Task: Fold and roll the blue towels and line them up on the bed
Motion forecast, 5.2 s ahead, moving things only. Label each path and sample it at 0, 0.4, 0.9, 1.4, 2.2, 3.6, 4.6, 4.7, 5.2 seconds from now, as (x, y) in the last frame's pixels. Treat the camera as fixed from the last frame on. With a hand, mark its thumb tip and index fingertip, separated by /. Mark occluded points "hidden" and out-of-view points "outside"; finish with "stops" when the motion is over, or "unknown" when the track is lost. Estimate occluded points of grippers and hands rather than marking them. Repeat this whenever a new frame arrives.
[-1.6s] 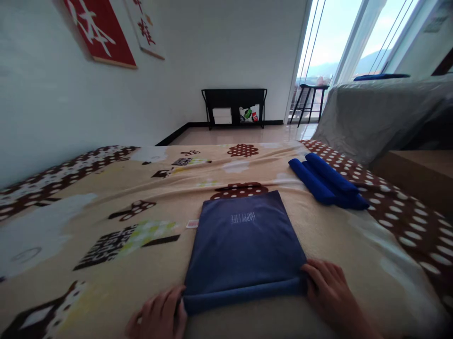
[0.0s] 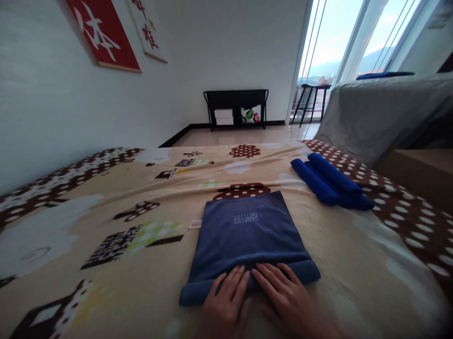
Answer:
slate blue towel with lettering: (248, 245) (250, 251) (249, 256) (249, 250) (249, 251) (248, 252) (252, 263) stops
right hand: (264, 301)/(255, 275) (322, 290)/(308, 271) (317, 283)/(303, 272) (286, 290)/(273, 270) (302, 259)/(295, 248) (271, 221)/(266, 207) (310, 291)/(292, 280) (306, 283)/(293, 271) (284, 297)/(269, 273)

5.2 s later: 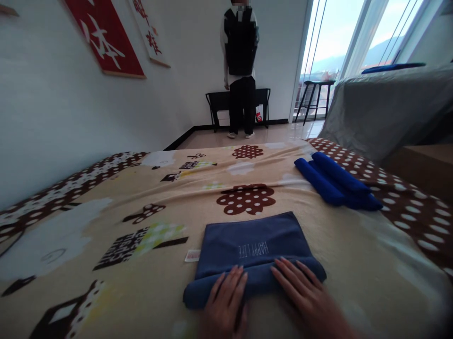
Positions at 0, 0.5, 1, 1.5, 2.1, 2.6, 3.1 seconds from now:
slate blue towel with lettering: (253, 260) (253, 271) (254, 275) (256, 276) (252, 259) (254, 274) (253, 273)
left hand: (238, 303)/(248, 279) (203, 301)/(214, 292) (236, 318)/(243, 287) (192, 316)/(205, 297) (235, 285)/(242, 262) (199, 285)/(209, 275) (236, 293)/(245, 263)
right hand: (288, 297)/(272, 272) (310, 295)/(291, 278) (287, 308)/(267, 279) (334, 302)/(314, 280) (287, 281)/(273, 258) (309, 268)/(295, 257) (282, 289)/(266, 259)

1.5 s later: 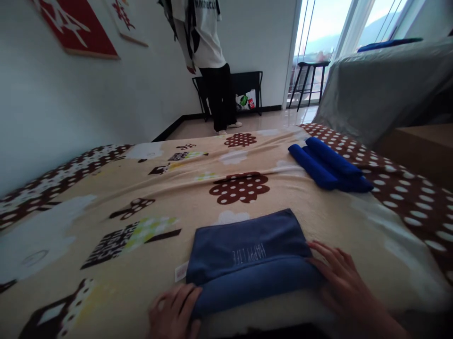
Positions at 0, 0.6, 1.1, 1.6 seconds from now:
slate blue towel with lettering: (251, 264) (247, 248) (249, 262) (248, 262)
left hand: (189, 307)/(201, 289) (231, 274)/(236, 252) (194, 278)/(204, 267) (232, 281)/(239, 253)
right hand: (326, 281)/(307, 263) (282, 266)/(268, 246) (303, 252)/(289, 243) (277, 274)/(261, 247)

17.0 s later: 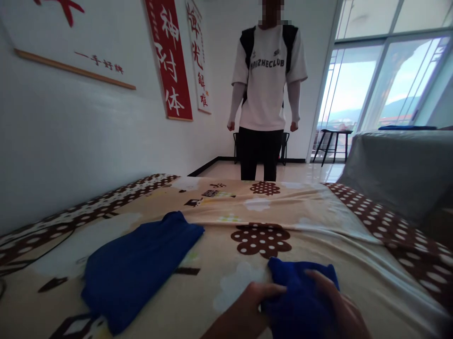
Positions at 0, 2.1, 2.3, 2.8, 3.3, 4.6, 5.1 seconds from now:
royal blue towel: (301, 299) (322, 336) (329, 222) (285, 279) (302, 326) (288, 299) (291, 297)
left hand: (283, 322)/(286, 291) (222, 266)/(227, 261) (224, 201)/(225, 194) unknown

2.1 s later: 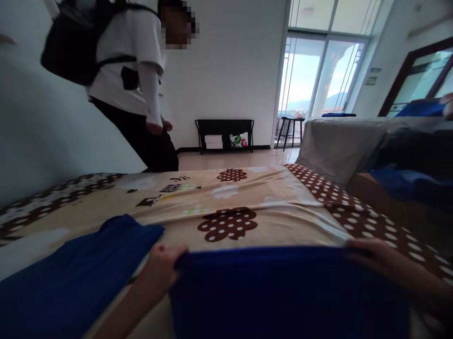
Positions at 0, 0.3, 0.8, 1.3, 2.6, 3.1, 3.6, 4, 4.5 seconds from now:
royal blue towel: (283, 292) (284, 197) (255, 256) (268, 290) (257, 272) (257, 270) (258, 270) (265, 267) (266, 264)
left hand: (184, 264)/(191, 257) (180, 195)/(182, 187) unknown

